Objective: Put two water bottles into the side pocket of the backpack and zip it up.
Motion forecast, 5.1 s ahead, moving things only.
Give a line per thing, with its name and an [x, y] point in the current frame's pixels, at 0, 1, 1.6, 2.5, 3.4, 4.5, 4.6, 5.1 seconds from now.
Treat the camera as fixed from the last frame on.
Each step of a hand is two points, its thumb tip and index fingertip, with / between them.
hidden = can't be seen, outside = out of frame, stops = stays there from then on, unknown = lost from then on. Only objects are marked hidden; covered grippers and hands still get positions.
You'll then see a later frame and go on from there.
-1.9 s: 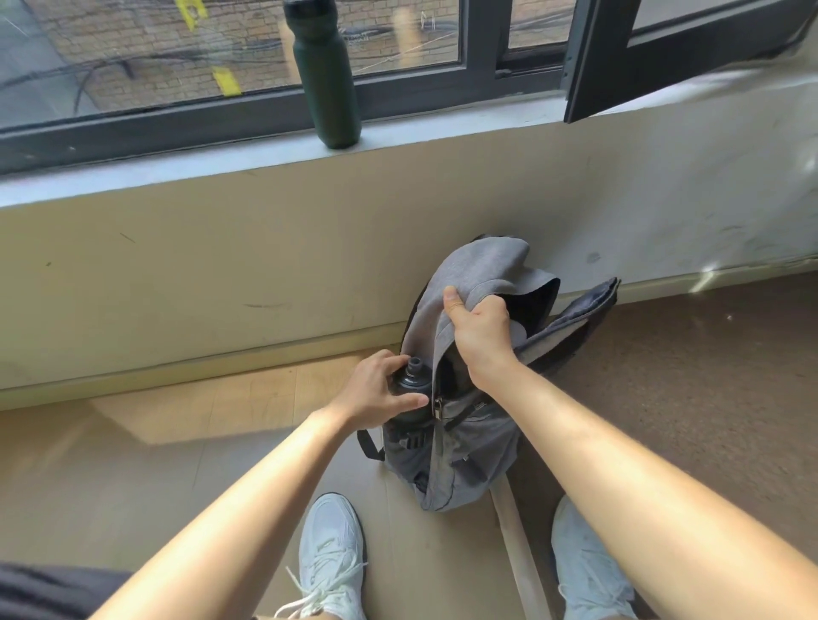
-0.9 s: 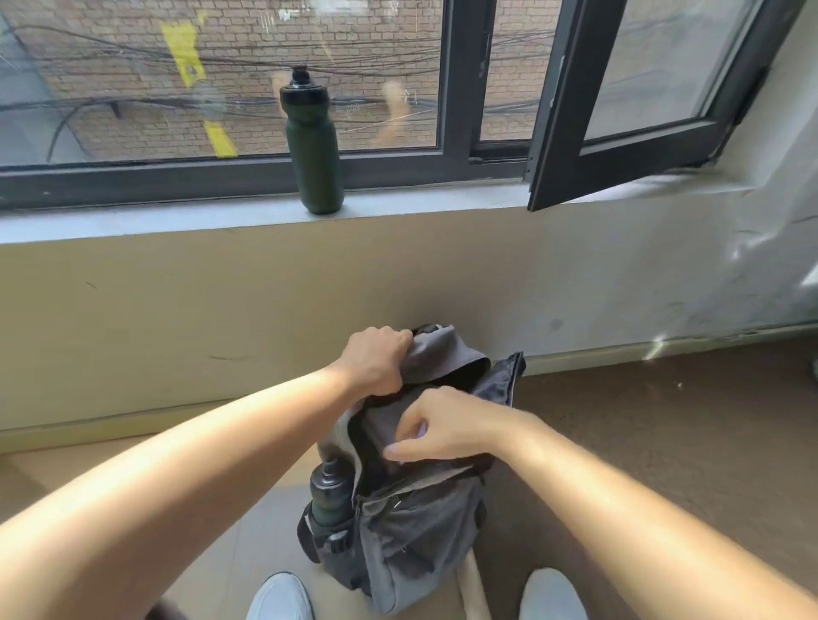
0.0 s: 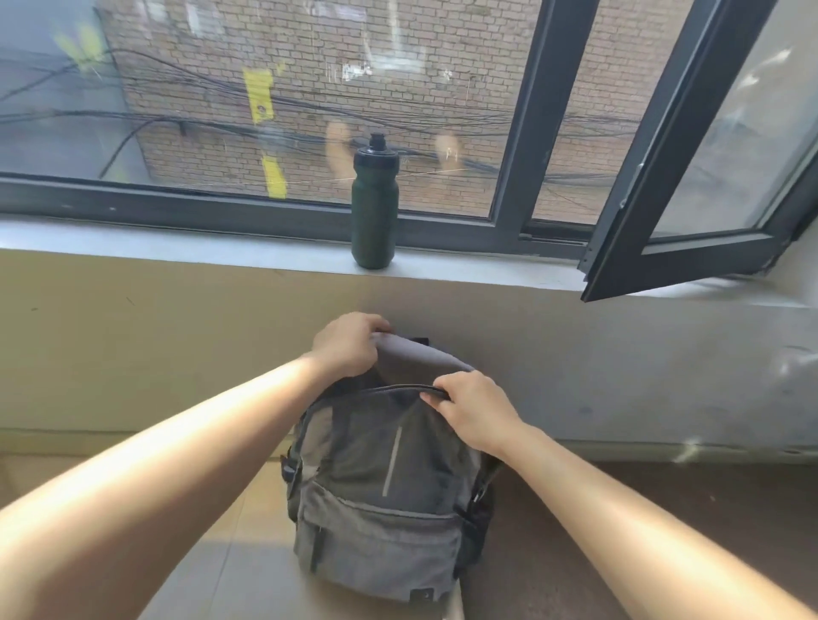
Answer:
gray backpack: [387, 479] [407, 404] [397, 468] [400, 443] [392, 468] [404, 468] stops
green water bottle with black cap: [374, 206] [387, 214] [526, 386] [577, 503] [509, 552] [513, 533] [507, 522] [526, 523]
left hand: [367, 340]/[392, 329] [390, 365]/[375, 367] [405, 363]/[422, 345] [492, 445]/[473, 449] [437, 480]/[439, 501] [451, 487]/[446, 511] [451, 485]/[446, 510] [463, 493]/[469, 475]
right hand: [423, 391]/[443, 415] [360, 191]/[383, 176] [501, 348]/[520, 336] [576, 479]/[596, 476] [536, 548]/[531, 566] [521, 516]/[545, 522] [496, 511]/[526, 505] [545, 509]/[563, 521]

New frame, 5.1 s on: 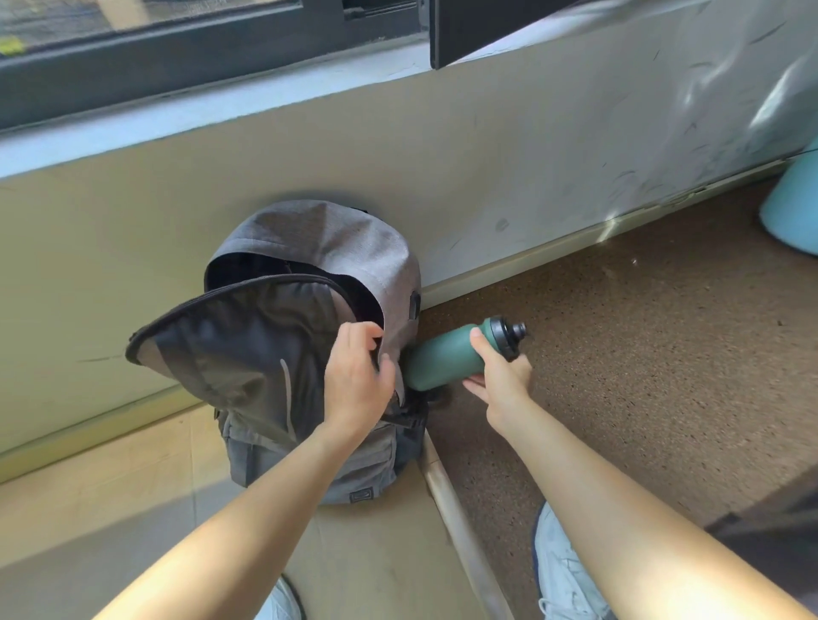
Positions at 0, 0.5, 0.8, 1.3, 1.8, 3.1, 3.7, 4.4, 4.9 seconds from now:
gray backpack: [313, 358] [311, 352] [298, 351] [294, 347] [311, 346] [320, 351] [316, 351] [293, 347] [257, 357]
green water bottle with black cap: [460, 355] [424, 326] [403, 323] [403, 322] [419, 344] [439, 359] [420, 366] [414, 348] [392, 351]
left hand: [382, 357]/[380, 337] [442, 346]/[406, 284] [429, 338]/[380, 289] [429, 337]/[381, 286] [432, 360]/[399, 320] [397, 329]/[416, 322] [376, 311]/[401, 311] [347, 298]/[369, 292] [302, 317]/[318, 306]
right hand: [471, 337]/[494, 339] [442, 326]/[444, 310] [430, 377]/[435, 388] [434, 393]/[430, 402] [436, 389]/[436, 408] [427, 339]/[442, 328] [395, 358]/[426, 345] [391, 346]/[413, 334] [369, 362]/[387, 327]

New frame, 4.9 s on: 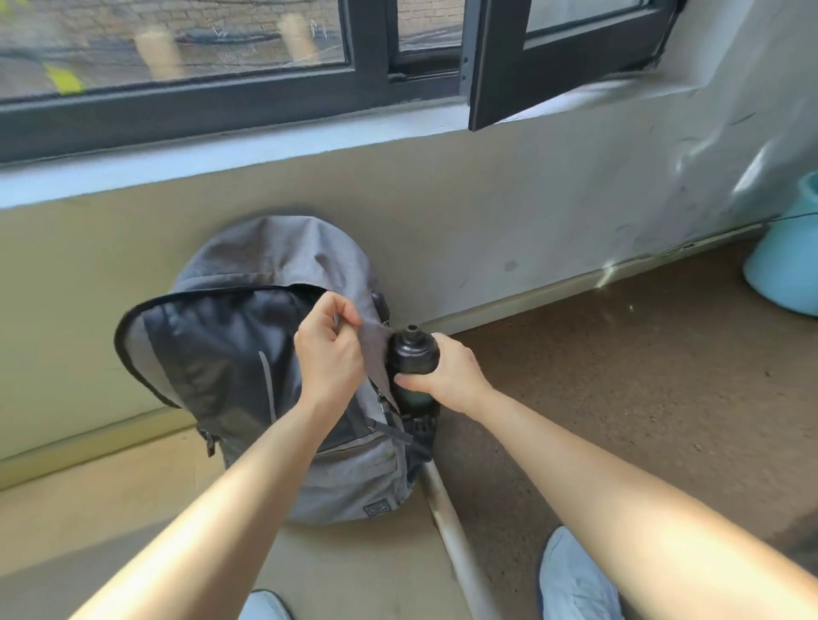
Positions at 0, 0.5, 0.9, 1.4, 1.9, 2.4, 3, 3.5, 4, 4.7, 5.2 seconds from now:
gray backpack: [291, 371] [258, 387] [262, 394] [262, 397] [291, 400] [292, 403] [290, 406] [286, 400] [295, 403] [307, 393] [282, 387]
green water bottle with black cap: [414, 375] [402, 389] [402, 392] [401, 395] [408, 417] [419, 423] [416, 430] [418, 422] [394, 356] stops
left hand: [338, 336]/[356, 326] [316, 344]/[329, 338] [321, 339]/[333, 336] [320, 335]/[329, 331] [334, 337]/[311, 340] [349, 331]/[358, 344] [355, 326]/[362, 339] [366, 317]/[363, 347] [376, 331]/[375, 349] [251, 328]/[225, 310] [252, 297]/[245, 293]
right hand: [393, 383]/[410, 351] [397, 413]/[393, 372] [385, 396]/[383, 355] [389, 403]/[385, 356] [390, 432]/[390, 383] [395, 425]/[421, 397] [406, 443]/[408, 406] [410, 440]/[406, 391] [356, 367]/[385, 308] [388, 280]/[385, 296] [403, 319]/[391, 311]

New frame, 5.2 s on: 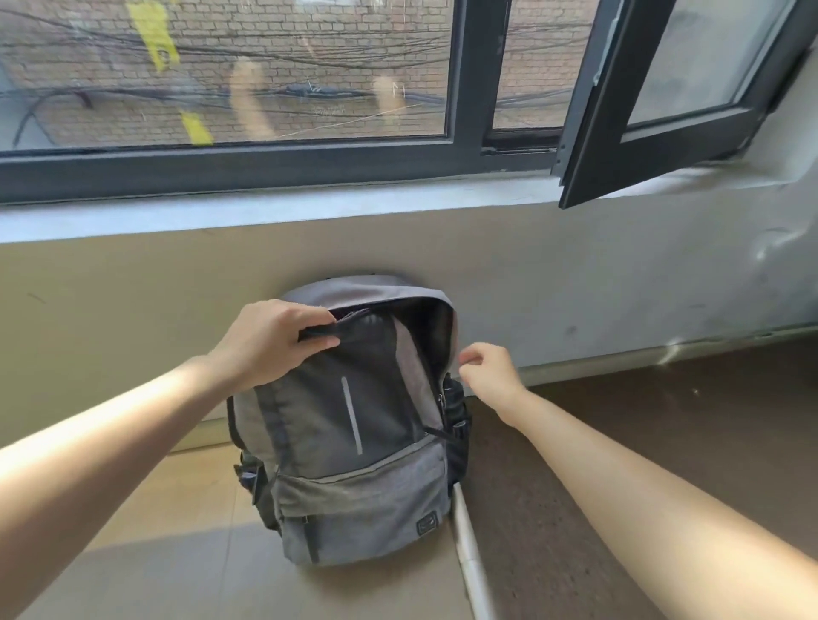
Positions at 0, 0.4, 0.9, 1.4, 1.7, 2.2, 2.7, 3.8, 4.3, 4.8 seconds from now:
gray backpack: [351, 424] [344, 427] [339, 426] [343, 425] [344, 425] [354, 408] [353, 422] [346, 424] [352, 418] [354, 422]
left hand: [339, 336]/[332, 330] [322, 379]/[307, 371] [322, 368]/[285, 363] [357, 319]/[340, 312] [433, 302]/[422, 280] [429, 275]/[429, 293] [353, 251]/[358, 271] [221, 368]/[219, 380] [252, 437]/[246, 456] [278, 437]/[268, 464]
right hand: [465, 373]/[455, 363] [434, 422]/[445, 413] [428, 404]/[436, 426] [431, 277]/[450, 304] [425, 275]/[451, 301] [437, 317]/[436, 299] [440, 316]/[437, 313] [328, 289]/[335, 288] [345, 280]/[350, 284] [274, 353]/[277, 343]

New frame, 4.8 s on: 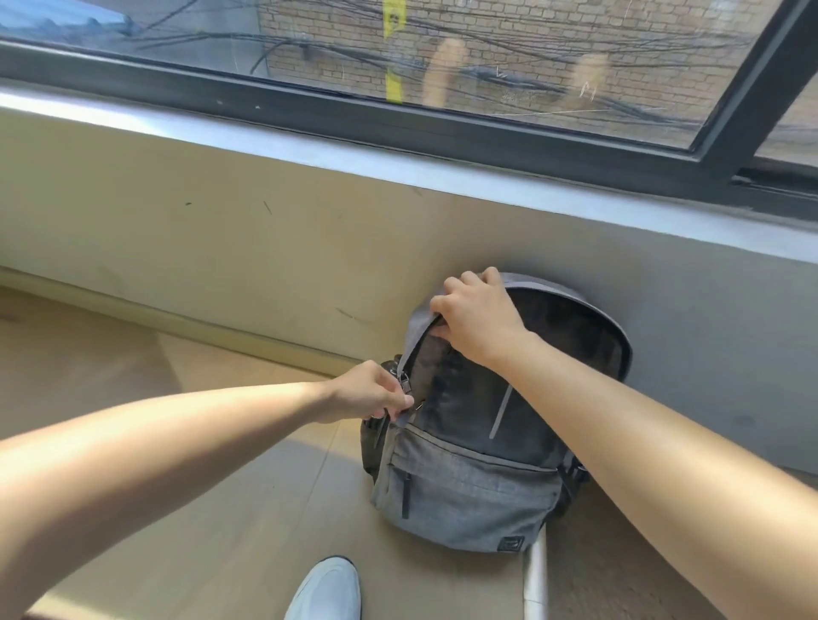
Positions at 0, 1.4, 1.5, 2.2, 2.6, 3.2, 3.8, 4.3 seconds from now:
left hand: [413, 398]/[396, 417] [422, 405]/[405, 417] [421, 396]/[409, 404] [459, 265]/[450, 269] [561, 326]/[570, 310] [571, 341]/[583, 332] [579, 351]/[569, 346] [591, 342]/[604, 313]
right hand: [437, 320]/[441, 312] [511, 312]/[506, 302] [510, 311]/[506, 304] [533, 321]/[527, 284] [593, 422]/[588, 418] [555, 463]/[560, 462] [561, 452]/[562, 472] [627, 311]/[633, 334]

